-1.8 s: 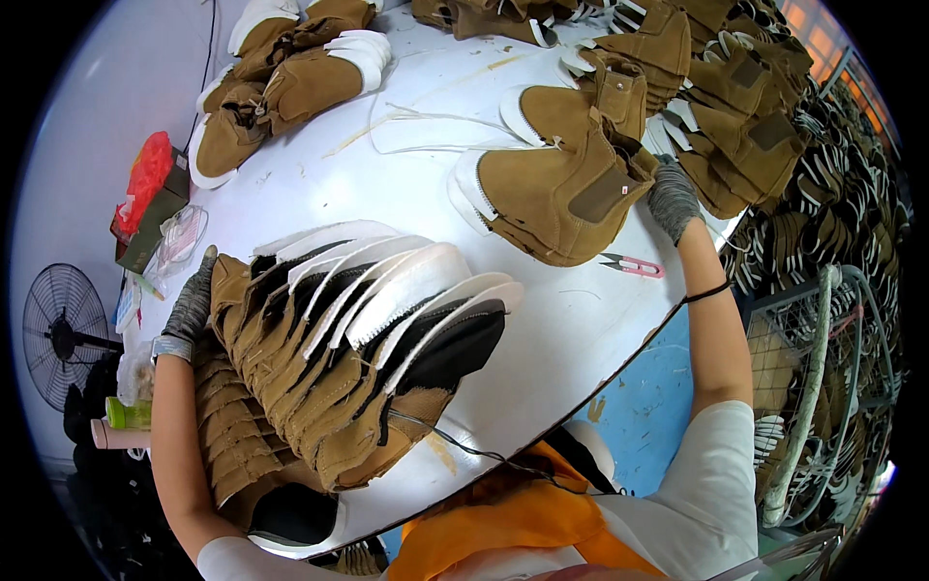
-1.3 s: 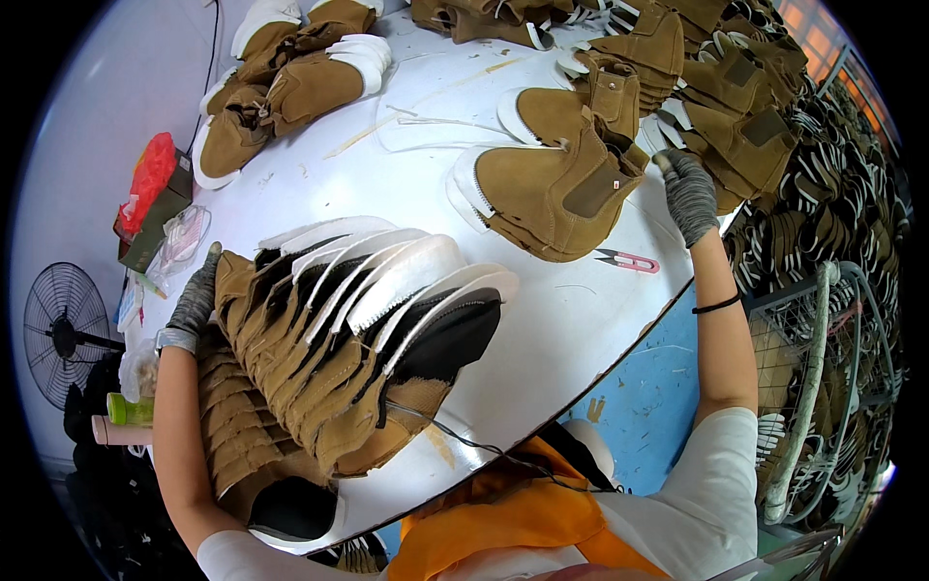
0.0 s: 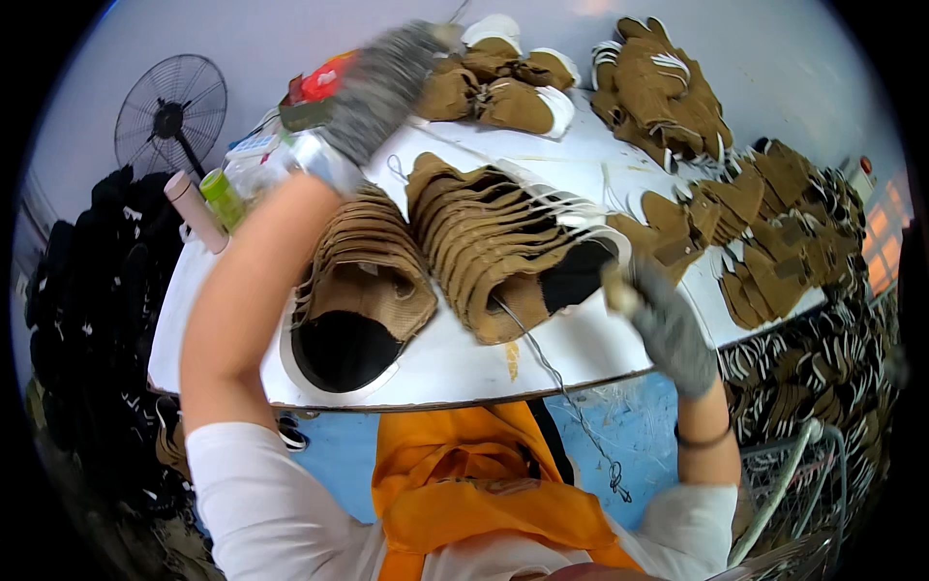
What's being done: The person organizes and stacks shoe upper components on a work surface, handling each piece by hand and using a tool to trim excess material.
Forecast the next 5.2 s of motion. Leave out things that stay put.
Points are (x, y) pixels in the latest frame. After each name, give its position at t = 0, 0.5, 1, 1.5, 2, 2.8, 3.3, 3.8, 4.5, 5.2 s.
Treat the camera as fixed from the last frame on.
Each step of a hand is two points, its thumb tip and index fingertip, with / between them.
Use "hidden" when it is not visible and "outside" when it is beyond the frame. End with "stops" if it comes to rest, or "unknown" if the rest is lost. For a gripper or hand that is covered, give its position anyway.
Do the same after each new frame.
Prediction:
stack of brown shoe uppers: (501, 247) (501, 247) (501, 247) (501, 247) (501, 247) (501, 247) (501, 247) (501, 247) (528, 257) (524, 260)
long twisted wire threading tool: (559, 385) (551, 364) (556, 393) (550, 398) (546, 390) (548, 376) (548, 365) (546, 366) (564, 394) (561, 388)
white string: (501, 160) (468, 310) (510, 383) (472, 379) (456, 374) (448, 366) (488, 91) (496, 139) hidden hidden
left hand: (438, 73)/(459, 43) (398, 83)/(395, 73) (403, 181)/(399, 176) (415, 176)/(419, 171) (416, 185)/(410, 182) (439, 128)/(430, 124) (395, 75)/(409, 77) (560, 259)/(579, 198) (519, 300)/(559, 232) unknown
right hand: (614, 303)/(615, 274) (567, 417)/(563, 420) (567, 430)/(564, 439) (559, 432)/(561, 438) (580, 455)/(573, 455) (572, 433)/(562, 443) (566, 423)/(558, 423) (560, 411)/(553, 417) (625, 503)/(623, 504) (616, 470)/(617, 477)

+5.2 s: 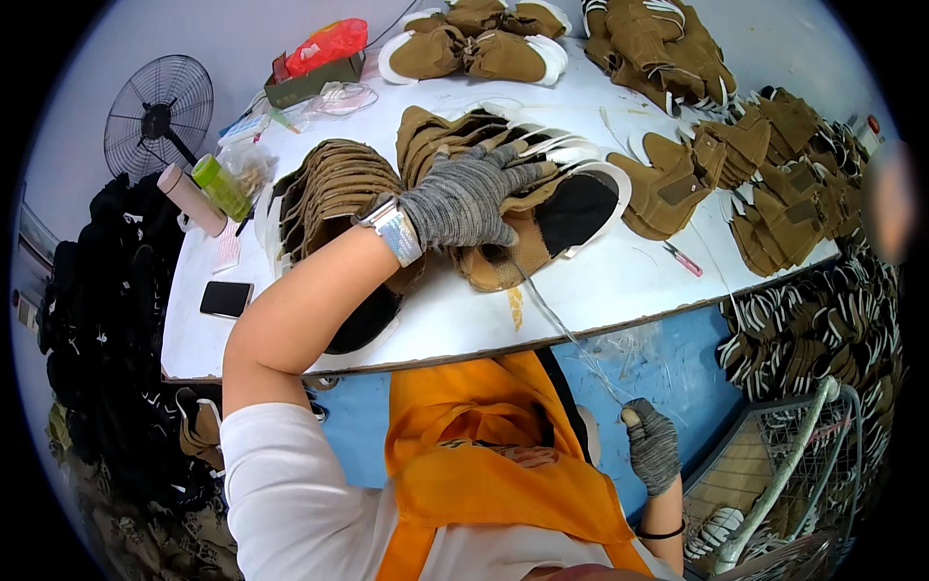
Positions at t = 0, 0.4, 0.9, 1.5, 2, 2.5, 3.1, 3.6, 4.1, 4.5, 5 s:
stack of brown shoe uppers: (334, 218) (334, 218) (334, 218) (334, 218) (334, 218) (334, 218) (372, 237) (369, 239) (367, 242) (363, 232) (362, 230)
long twisted wire threading tool: (559, 327) (582, 325) (602, 339) (497, 444) (448, 412) (509, 348) (505, 327) (461, 298) (433, 278) (470, 298) (459, 291)
white string: hidden hidden (514, 250) (409, 343) (463, 287) (472, 400) (373, 376) (362, 280) (396, 277) (408, 272) (426, 283)
right hand: (626, 413)/(628, 419) (668, 430)/(670, 426) (709, 453)/(710, 452) (649, 457)/(655, 460) (669, 445)/(665, 450) (636, 413)/(641, 430) (605, 453)/(600, 471) (493, 357)/(498, 334) (433, 305)/(432, 298) (496, 335)/(493, 355) (466, 309)/(463, 309)

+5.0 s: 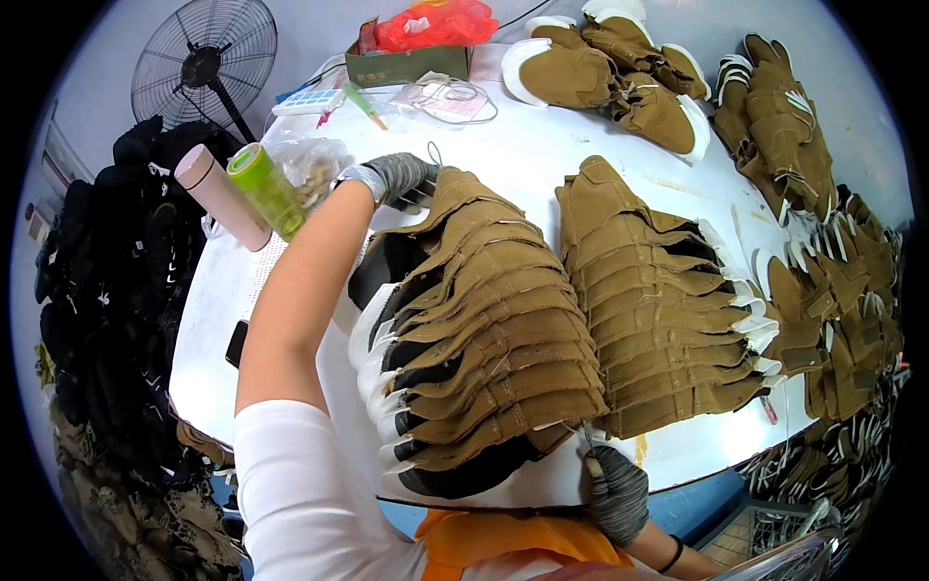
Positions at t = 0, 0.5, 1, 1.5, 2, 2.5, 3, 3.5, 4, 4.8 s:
stack of brown shoe uppers: (482, 327) (486, 333) (486, 333) (486, 333) (486, 333) (484, 332) (496, 346) (477, 341) (478, 331) (472, 340)
long twisted wire threading tool: (588, 436) (587, 432) (582, 432) (572, 442) (580, 437) (604, 455) (608, 462) (617, 487) (609, 525) (777, 391)
white string: (559, 426) (566, 427) (574, 429) (441, 161) (584, 427) (552, 410) (546, 400) (524, 391) (489, 388) (502, 393)
left hand: (443, 176)/(441, 188) (433, 170)/(441, 173) (413, 155)/(422, 154) (443, 177)/(453, 170) (446, 185)/(443, 182) (427, 195)/(427, 191) (443, 151)/(434, 146) (432, 167)/(424, 165) stops
right hand: (594, 462)/(587, 455) (594, 457)/(587, 451) (596, 458)/(591, 451) (605, 456)/(596, 464) (600, 462)/(593, 465) (620, 503)/(614, 496) (611, 492)/(603, 485) (654, 551)/(647, 553) outside (767, 401)/(762, 386)

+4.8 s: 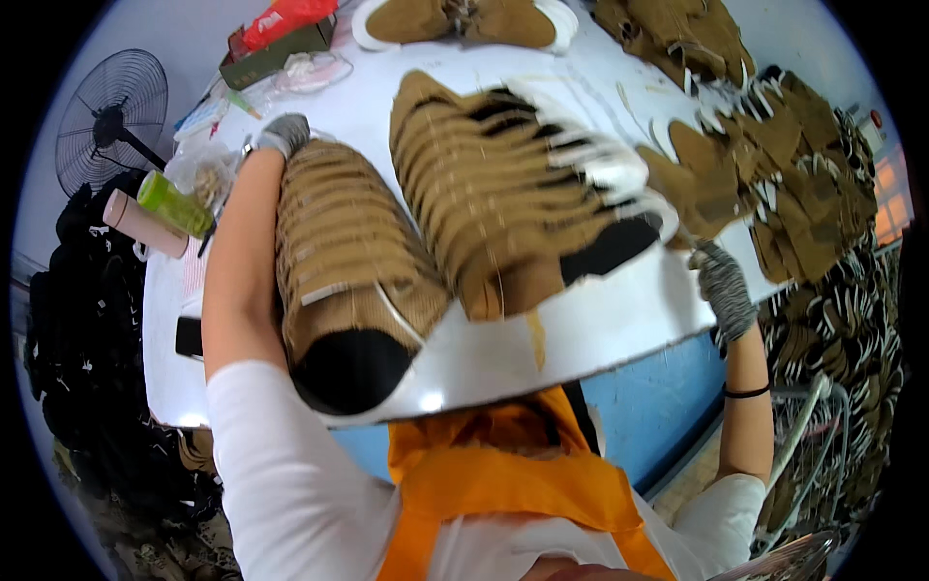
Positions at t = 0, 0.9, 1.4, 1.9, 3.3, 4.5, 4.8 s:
stack of brown shoe uppers: (356, 269) (338, 237) (338, 237) (369, 273) (380, 279) stops
long twisted wire threading tool: (679, 240) (471, 16) stops
white string: (399, 312) (401, 136) (410, 44) (390, 89) (380, 67) (410, 110) (397, 106)
left hand: (306, 133)/(299, 133) (343, 132)/(344, 131) (345, 108)/(348, 111) (392, 120)/(394, 126) (391, 99)/(400, 112) (395, 115)/(384, 117) (394, 111)/(396, 115)
right hand: (699, 267)/(689, 252) (404, 97)/(416, 111) (394, 15)/(405, 23) (311, 64)/(322, 63) (409, 79)/(418, 71) (409, 82)/(405, 89) (401, 78)/(406, 70)

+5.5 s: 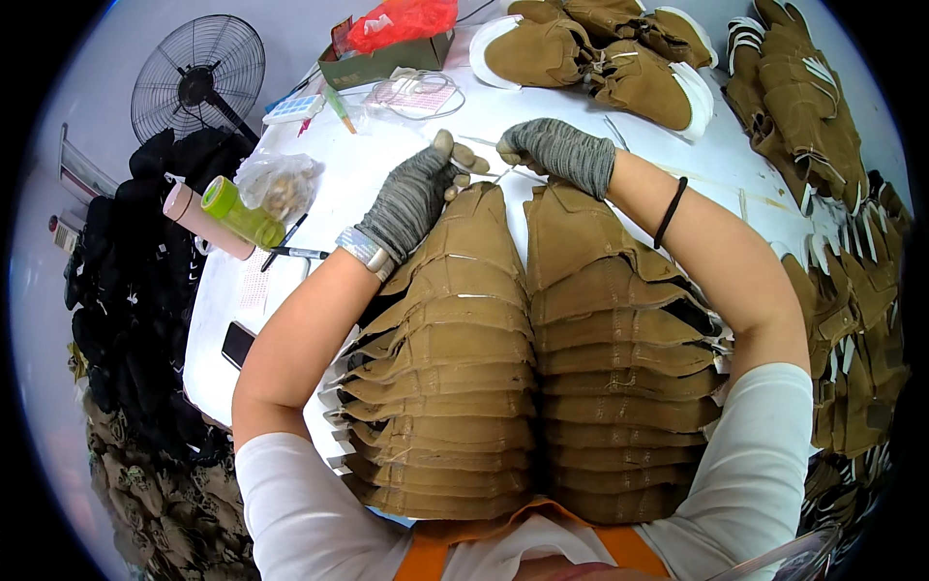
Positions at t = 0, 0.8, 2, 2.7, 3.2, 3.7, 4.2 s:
white string: (501, 174) (516, 190) (536, 179) (526, 159) (526, 157) (541, 156) (534, 187)
left hand: (448, 131)/(472, 164) (505, 184)/(480, 184) (533, 166)/(533, 166) (526, 180)/(520, 176) (530, 172)/(517, 171) (536, 191)/(515, 140) (521, 187)/(498, 123)
right hand: (495, 156)/(515, 169) (504, 169)/(514, 167) (535, 142)/(531, 157) (527, 154)/(528, 148) (539, 184)/(536, 174) (541, 172)/(553, 160) (543, 182)/(543, 177)

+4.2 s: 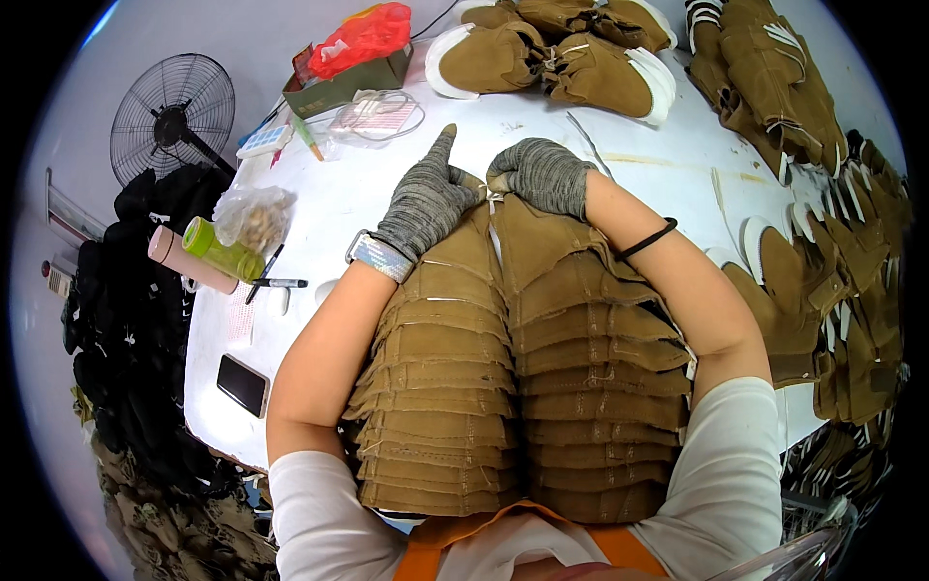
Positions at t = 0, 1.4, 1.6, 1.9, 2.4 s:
white string: (491, 195) (501, 178) (502, 192) (493, 191) (502, 191)
left hand: (477, 196)/(449, 137) (480, 191)/(482, 197) (480, 186)/(489, 189) (474, 188)/(482, 188) (425, 213)/(433, 179)
right hand: (498, 188)/(498, 184) (496, 136)/(493, 152) (487, 125)/(493, 150) (462, 144)/(490, 160) (514, 180)/(514, 163)

